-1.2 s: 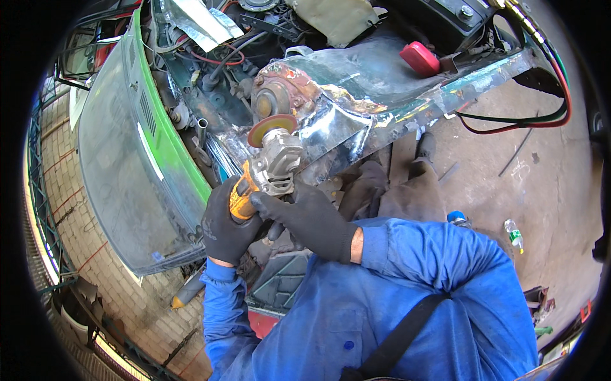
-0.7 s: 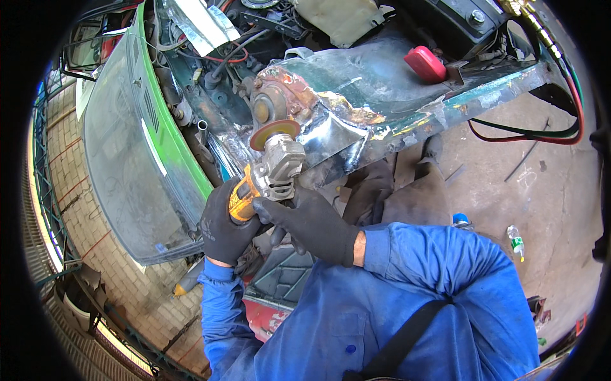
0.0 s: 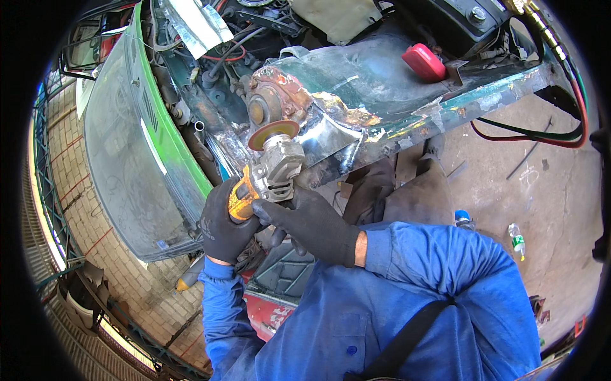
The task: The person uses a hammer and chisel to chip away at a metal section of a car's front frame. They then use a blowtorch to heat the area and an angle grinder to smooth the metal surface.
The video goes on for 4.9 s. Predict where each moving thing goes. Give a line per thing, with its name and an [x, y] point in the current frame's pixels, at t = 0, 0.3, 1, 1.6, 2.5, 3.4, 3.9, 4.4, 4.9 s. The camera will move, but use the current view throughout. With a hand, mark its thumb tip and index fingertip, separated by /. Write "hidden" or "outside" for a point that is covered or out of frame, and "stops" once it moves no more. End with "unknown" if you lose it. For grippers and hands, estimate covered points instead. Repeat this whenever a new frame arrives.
right hand: [257, 207]/[260, 207] [257, 208]/[260, 208] [263, 204]/[261, 200] [258, 204]/[259, 208] [266, 215]/[254, 197] [266, 216]/[253, 201] [264, 199]/[257, 198] stops

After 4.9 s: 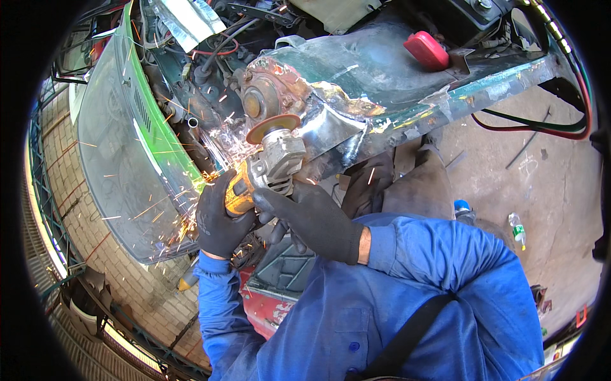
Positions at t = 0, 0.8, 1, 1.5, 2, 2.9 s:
orange and silver angle grinder: [269, 164] [269, 167] [271, 166] [267, 168] [269, 169] [259, 184]
left hand: [251, 204]/[231, 172] [258, 205]/[234, 171] [257, 204]/[233, 170] [255, 205]/[231, 173] [255, 206]/[229, 175] [263, 216]/[233, 194]
right hand: [259, 196]/[260, 198] [273, 214]/[253, 188] [267, 213]/[258, 193] [256, 209]/[258, 199] [267, 217]/[254, 204] [255, 230]/[253, 216]

